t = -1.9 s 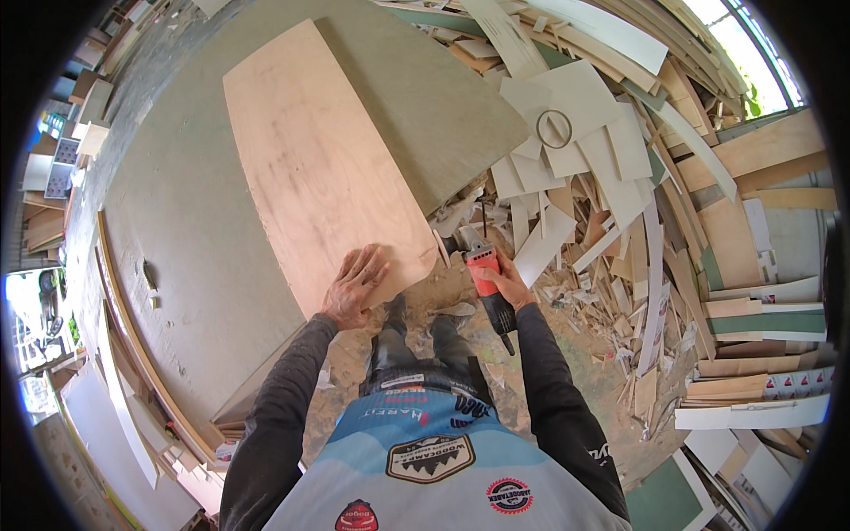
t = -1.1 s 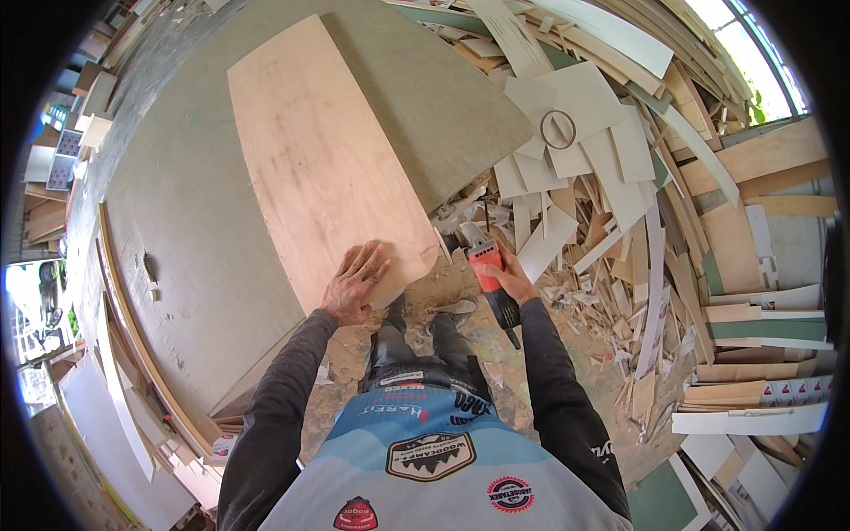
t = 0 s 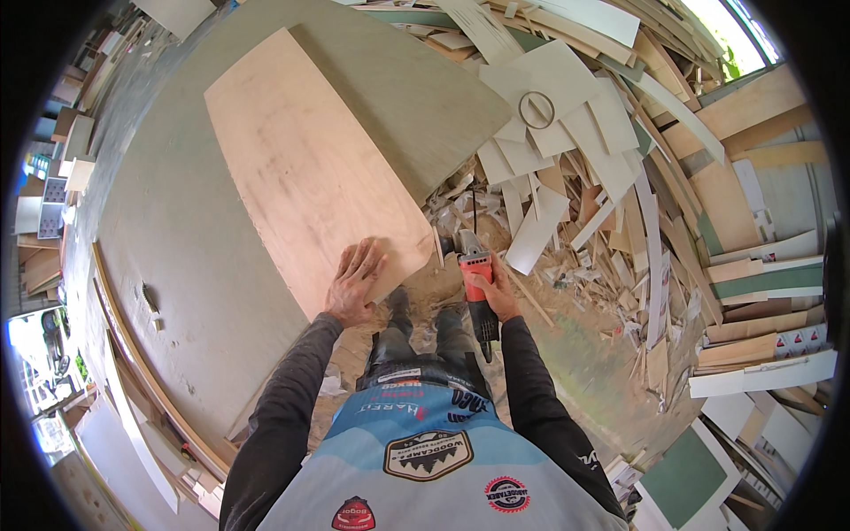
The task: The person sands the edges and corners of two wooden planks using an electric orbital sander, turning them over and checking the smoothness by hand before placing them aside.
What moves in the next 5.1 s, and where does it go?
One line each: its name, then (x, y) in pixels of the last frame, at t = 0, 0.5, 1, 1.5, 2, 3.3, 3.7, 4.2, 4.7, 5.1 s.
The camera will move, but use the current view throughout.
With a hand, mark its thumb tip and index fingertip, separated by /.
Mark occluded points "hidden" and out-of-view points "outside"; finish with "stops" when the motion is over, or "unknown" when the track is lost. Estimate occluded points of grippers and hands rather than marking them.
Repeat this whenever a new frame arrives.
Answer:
bare plywood plank with rounded corner: (312, 171) (311, 172) (310, 174) (315, 172) (322, 163) (258, 196) stops
white laminated plank with rounded corner: (134, 435) (134, 435) (134, 435) (134, 435) (134, 435) (130, 429) (117, 431) (91, 413) (141, 266) (269, 205)
red and black electric disc sander: (478, 284) (473, 290) (464, 297) (486, 307) (507, 310) (474, 308) (470, 326) (479, 342) (545, 304) (562, 325)
left hand: (367, 305)/(388, 254) (368, 301)/(388, 252) (370, 298)/(389, 250) (398, 282)/(408, 232) (367, 302)/(351, 272) (185, 491)/(180, 489) (141, 490)/(140, 486) (120, 476)/(119, 472) (169, 381)/(155, 360) (286, 320)/(274, 297)
right hand: (471, 278)/(480, 246) (467, 282)/(478, 254) (459, 291)/(472, 267) (496, 299)/(493, 290) (527, 299)/(514, 294) (500, 314)/(508, 310) (500, 329)/(497, 330) (502, 335)/(495, 337) (562, 297)/(552, 288) (575, 318)/(560, 312)

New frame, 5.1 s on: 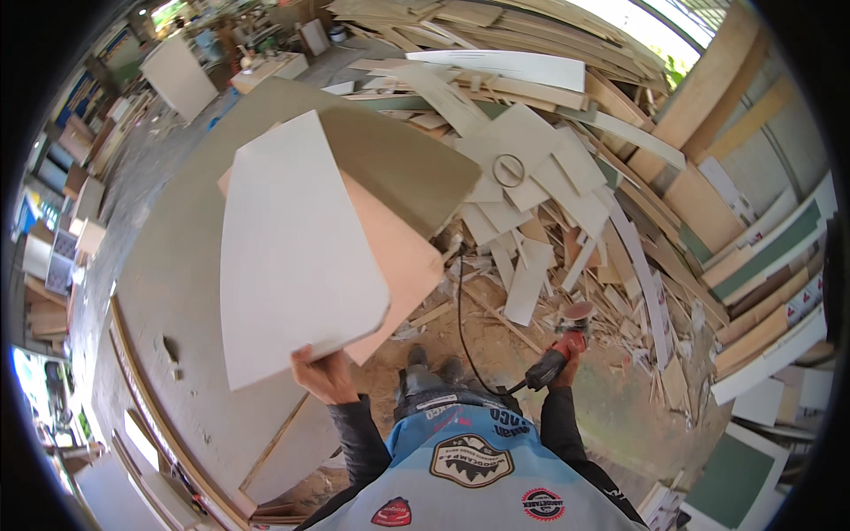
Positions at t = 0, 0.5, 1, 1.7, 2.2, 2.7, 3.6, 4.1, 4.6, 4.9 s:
white laminated plank with rounded corner: (295, 250) (356, 234) (362, 228) (365, 227) hidden hidden (365, 224) stops
red and black electric disc sander: (562, 350) (537, 349) (489, 340) (477, 331) (472, 333) (478, 331) (485, 328) (490, 324) (495, 322) (498, 320)
left hand: (308, 344)/(298, 326) (420, 313)/(435, 310) (436, 292)/(439, 294) (413, 261)/(395, 234) unknown
right hand: (572, 340)/(558, 340) (541, 345)/(537, 339) (492, 332)/(497, 330) (476, 324)/(486, 321) (471, 323)/(483, 321) (475, 322)/(485, 320) (482, 319)/(492, 317) (488, 317)/(496, 314) (492, 314)/(501, 310) (494, 312)/(501, 306)

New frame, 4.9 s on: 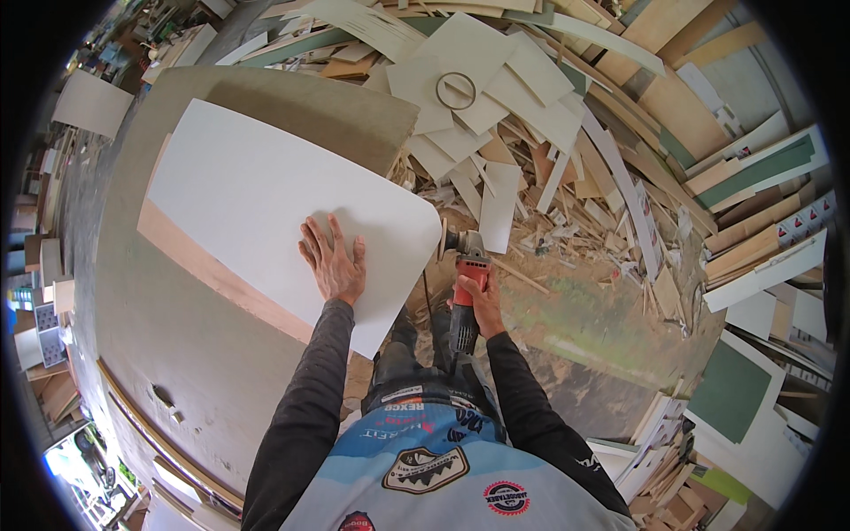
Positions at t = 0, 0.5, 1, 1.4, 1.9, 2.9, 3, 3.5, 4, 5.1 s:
red and black electric disc sander: (469, 283) (471, 279) (475, 273) (477, 270) (479, 262) (484, 247) (484, 246) (484, 239) (484, 232) (481, 206)
right hand: (462, 278)/(471, 264) (464, 274)/(476, 254) (466, 270)/(476, 248) (468, 267)/(475, 246) (470, 261)/(475, 240) (476, 249)/(477, 219) (476, 247)/(477, 218) (477, 241)/(474, 210) (478, 235)/(473, 204) (477, 209)/(459, 182)

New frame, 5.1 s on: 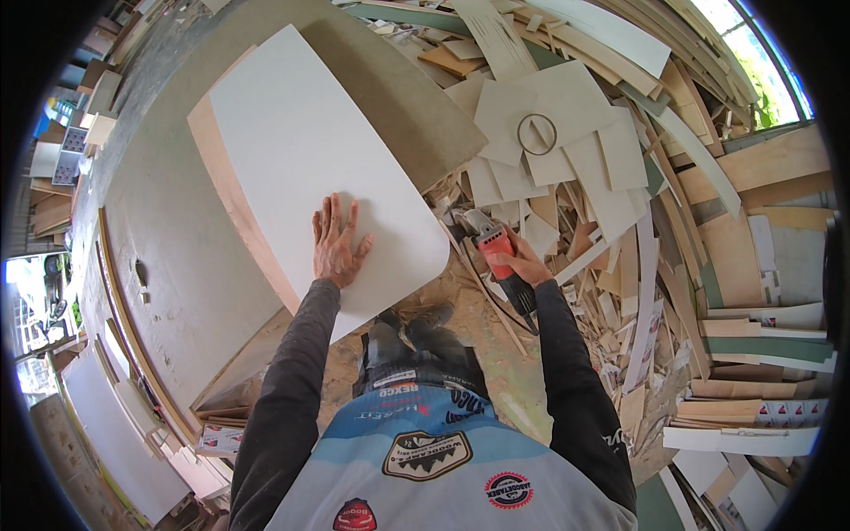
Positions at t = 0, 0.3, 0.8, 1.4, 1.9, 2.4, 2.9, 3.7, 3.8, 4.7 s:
red and black electric disc sander: (499, 258) (501, 267) (494, 284) (484, 300) (472, 314) (454, 324) (430, 330) (422, 343) (435, 348) (527, 307)
right hand: (493, 259)/(491, 224) (494, 270)/(495, 233) (485, 287)/(495, 249) (476, 301)/(496, 265) (465, 310)/(488, 280) (449, 319)/(477, 297) (429, 322)/(449, 313) (427, 336)/(444, 328) (445, 343)/(457, 334) (534, 300)/(531, 286)

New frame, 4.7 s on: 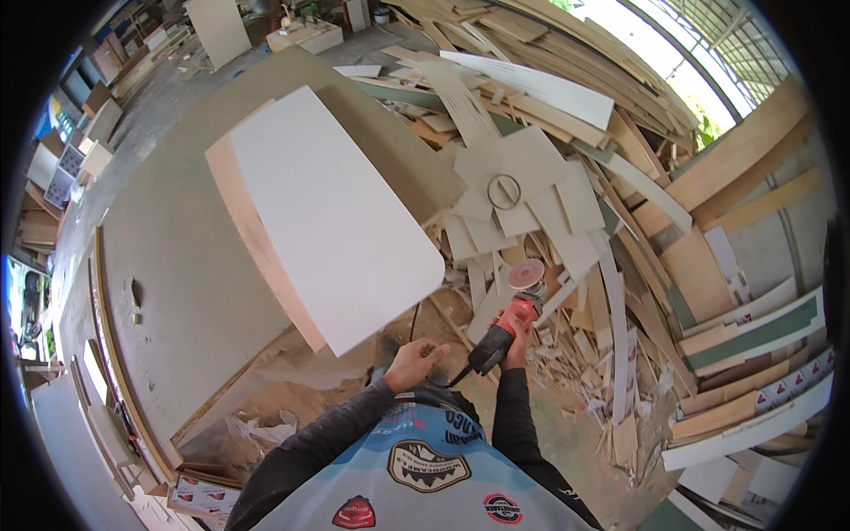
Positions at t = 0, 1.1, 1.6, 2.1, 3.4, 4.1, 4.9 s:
bare plywood plank with rounded corner: (251, 239) (251, 239) (251, 239) (251, 239) (211, 302) (190, 324) (215, 292)
white laminated plank with rounded corner: (333, 219) (333, 219) (316, 226) (311, 232) (291, 218) (261, 238) (222, 227)
red and black electric disc sander: (511, 320) (449, 168) (410, 156) stops
left hand: (448, 354)/(440, 358) (401, 278)/(376, 277) (317, 364)/(323, 352) (284, 369)/(287, 360) (224, 443)/(227, 431) (222, 476)/(225, 461) (278, 431)/(278, 415)
right hand: (516, 315)/(511, 307) (439, 190)/(451, 179) (406, 176)/(422, 163) (406, 185)/(430, 159) (393, 256)/(402, 273) (370, 271)/(388, 268) (303, 279)/(316, 287)

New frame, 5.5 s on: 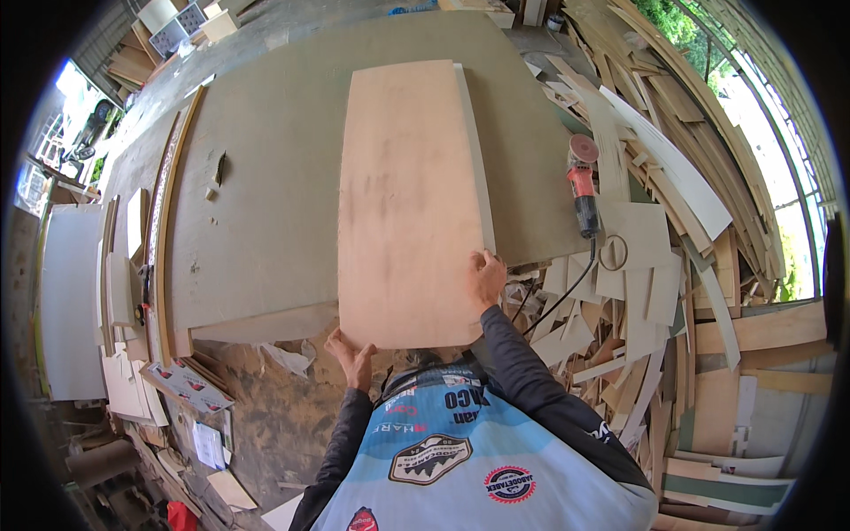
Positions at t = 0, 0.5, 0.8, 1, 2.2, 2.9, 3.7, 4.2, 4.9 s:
bare plywood plank with rounded corner: (410, 199) (429, 195) (433, 198) (432, 199) (424, 201) (421, 203) (454, 223) (459, 231) (451, 219)
left hand: (371, 345)/(344, 327) (391, 342)/(357, 314) (385, 345)/(355, 314) (380, 343)/(354, 317) (366, 344)/(359, 314) (365, 349)/(367, 316) (348, 344)/(356, 315) (344, 335)/(355, 312) (350, 337)/(361, 319)
right hand: (477, 255)/(481, 255) (502, 275)/(509, 258) (481, 338)/(510, 280) (479, 341)/(508, 282) (491, 336)/(497, 294) (492, 337)/(500, 295) (491, 302)/(488, 295) (485, 300)/(488, 294) (494, 304)/(495, 297)

